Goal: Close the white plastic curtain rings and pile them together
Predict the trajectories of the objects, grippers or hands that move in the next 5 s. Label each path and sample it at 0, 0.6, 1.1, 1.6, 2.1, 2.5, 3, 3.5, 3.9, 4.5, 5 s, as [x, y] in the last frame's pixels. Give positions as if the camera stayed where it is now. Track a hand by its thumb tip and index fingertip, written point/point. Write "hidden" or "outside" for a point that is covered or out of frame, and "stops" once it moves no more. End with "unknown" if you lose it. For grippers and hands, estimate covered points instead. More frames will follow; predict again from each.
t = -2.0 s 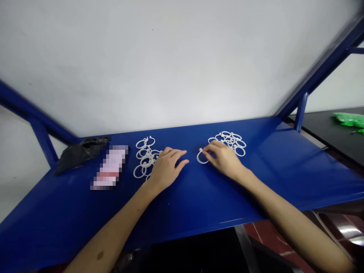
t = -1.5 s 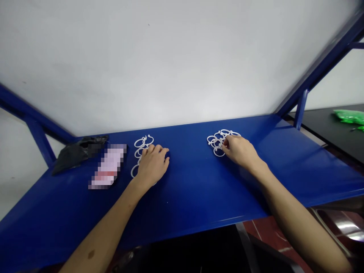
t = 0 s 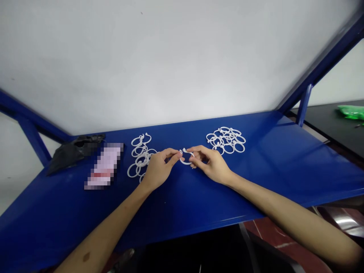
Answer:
white plastic curtain ring: [187, 158] [189, 165] [229, 150] stops
white plastic curtain ring: hidden hidden hidden hidden [167, 150] [183, 160] [188, 157] [189, 158] [194, 158] [187, 162] [188, 164]
white plastic curtain ring: hidden hidden [147, 179] [147, 179] [154, 179] [158, 189] [158, 188] [158, 188] [160, 182] hidden hidden
left hand: [182, 155]/[181, 154] [183, 161]/[184, 166] [155, 155]/[161, 145] [152, 146]/[152, 146] [161, 146]/[159, 152] [182, 157]/[181, 160] [183, 159]/[188, 152] [179, 158]/[181, 156] [167, 152]/[177, 149] [183, 157]/[186, 159] [186, 162]/[189, 163]
right hand: [190, 160]/[188, 153] [192, 166]/[186, 169] [226, 142]/[223, 146] [229, 142]/[225, 144] [190, 164]/[187, 157] [186, 164]/[189, 160] [189, 160]/[190, 160] [193, 157]/[187, 154] [192, 157]/[193, 156] [190, 161]/[191, 161] [194, 165]/[189, 169]

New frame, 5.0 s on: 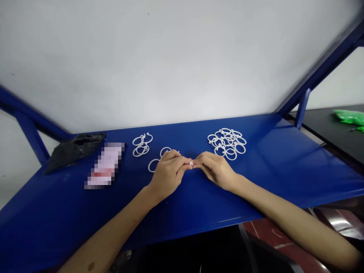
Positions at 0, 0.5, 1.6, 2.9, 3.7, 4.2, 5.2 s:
white plastic curtain ring: [191, 164] [238, 132] hidden hidden hidden hidden hidden
white plastic curtain ring: hidden hidden [186, 160] [200, 155] [187, 160] [215, 134] hidden
white plastic curtain ring: hidden [162, 181] [174, 177] [170, 182] stops
left hand: [188, 162]/[191, 163] [168, 153]/[175, 152] [184, 153]/[183, 155] [184, 159]/[187, 152] [185, 155]/[186, 153] [185, 157]/[188, 149] [187, 154]/[189, 156]
right hand: [197, 165]/[192, 169] [239, 129]/[238, 129] [190, 164]/[189, 158] [202, 149]/[200, 149] [194, 164]/[187, 161] [216, 131]/[212, 132] [192, 161]/[190, 153]

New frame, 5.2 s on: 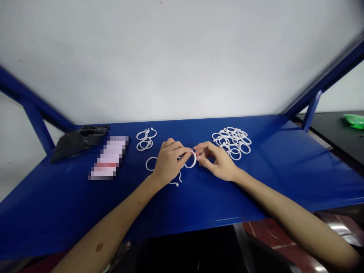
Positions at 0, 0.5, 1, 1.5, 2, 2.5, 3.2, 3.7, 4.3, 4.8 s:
white plastic curtain ring: [190, 159] [195, 153] [191, 161] [239, 135] hidden hidden hidden hidden hidden hidden
white plastic curtain ring: hidden hidden hidden hidden [177, 156] [189, 166] [193, 168] [209, 155] [198, 156] [197, 154]
white plastic curtain ring: hidden hidden hidden hidden [173, 146] [187, 155] [187, 160] [187, 164] stops
left hand: [191, 151]/[193, 153] [189, 150]/[191, 150] [187, 155]/[190, 160] [178, 157]/[182, 158] [169, 141]/[170, 141] [182, 147]/[182, 149] [190, 157]/[191, 158] [189, 155]/[191, 156] [190, 155]/[192, 154] [189, 151]/[190, 148]
right hand: [196, 158]/[194, 150] [200, 153]/[198, 147] [199, 164]/[196, 167] [237, 132]/[234, 133] [236, 135]/[234, 134] [192, 172]/[194, 160] [196, 167]/[193, 166] [207, 154]/[202, 155] [204, 160]/[200, 159] [198, 158]/[197, 153]

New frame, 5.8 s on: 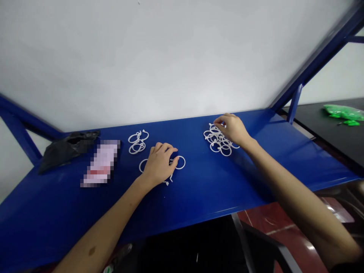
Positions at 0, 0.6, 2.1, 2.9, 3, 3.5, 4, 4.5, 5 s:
white plastic curtain ring: [180, 162] [179, 158] [178, 158] [180, 159] [179, 158] [183, 158] [212, 137] [237, 144] [236, 148]
white plastic curtain ring: [166, 176] [166, 176] [166, 176] [166, 176] [166, 176] [166, 176] [166, 176] [174, 164] [176, 163]
left hand: [178, 156]/[179, 150] [176, 152]/[176, 155] [179, 151]/[179, 153] [181, 151]/[180, 150] [182, 152]/[178, 149] [179, 152]/[182, 156] [173, 161]/[180, 156] [173, 157]/[172, 160] [174, 157]/[174, 159]
right hand: [215, 124]/[213, 125] [213, 121]/[212, 123] [209, 128]/[208, 130] [188, 149]/[187, 146] [183, 158]/[183, 154] [187, 158]/[185, 159] [211, 134]/[206, 135] [240, 142]/[240, 142] [241, 141]/[241, 143]

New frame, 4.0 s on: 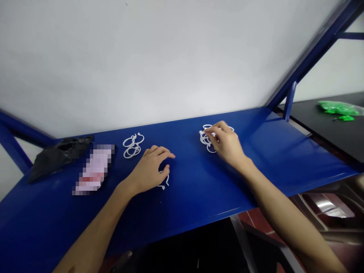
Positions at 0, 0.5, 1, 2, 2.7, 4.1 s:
white plastic curtain ring: [207, 138] [234, 144] [233, 148] stops
white plastic curtain ring: [162, 180] [170, 167] [172, 166] [173, 153] [196, 141] hidden
white plastic curtain ring: [140, 170] [140, 170] [140, 170] [140, 170] hidden [161, 162]
left hand: [169, 164]/[176, 159] [169, 160]/[168, 163] [170, 159]/[171, 162] [169, 151]/[172, 149] [161, 155]/[164, 150] [159, 156]/[162, 155]
right hand: [206, 134]/[201, 136] [237, 141]/[236, 141] [238, 141]/[238, 142] [175, 153]/[175, 152] [194, 138]/[192, 139] unknown

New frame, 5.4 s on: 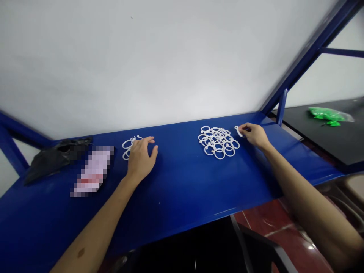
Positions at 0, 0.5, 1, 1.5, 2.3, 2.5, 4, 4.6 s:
white plastic curtain ring: hidden hidden [163, 147] [172, 155] [175, 162] [177, 159] hidden [223, 128]
white plastic curtain ring: hidden hidden [158, 145] [171, 156] [171, 156] [171, 156] [173, 157] [174, 156]
left hand: [156, 146]/[156, 138] [149, 147]/[146, 136] [163, 151]/[166, 148] [170, 155]/[170, 150] [172, 159]/[176, 161] [174, 158]/[178, 158] [172, 156]/[175, 155] [170, 154]/[173, 156]
right hand: [236, 128]/[236, 128] [234, 131]/[233, 130] [223, 131]/[219, 127] [176, 157]/[174, 152] [181, 164]/[176, 165] [180, 159]/[179, 160] unknown

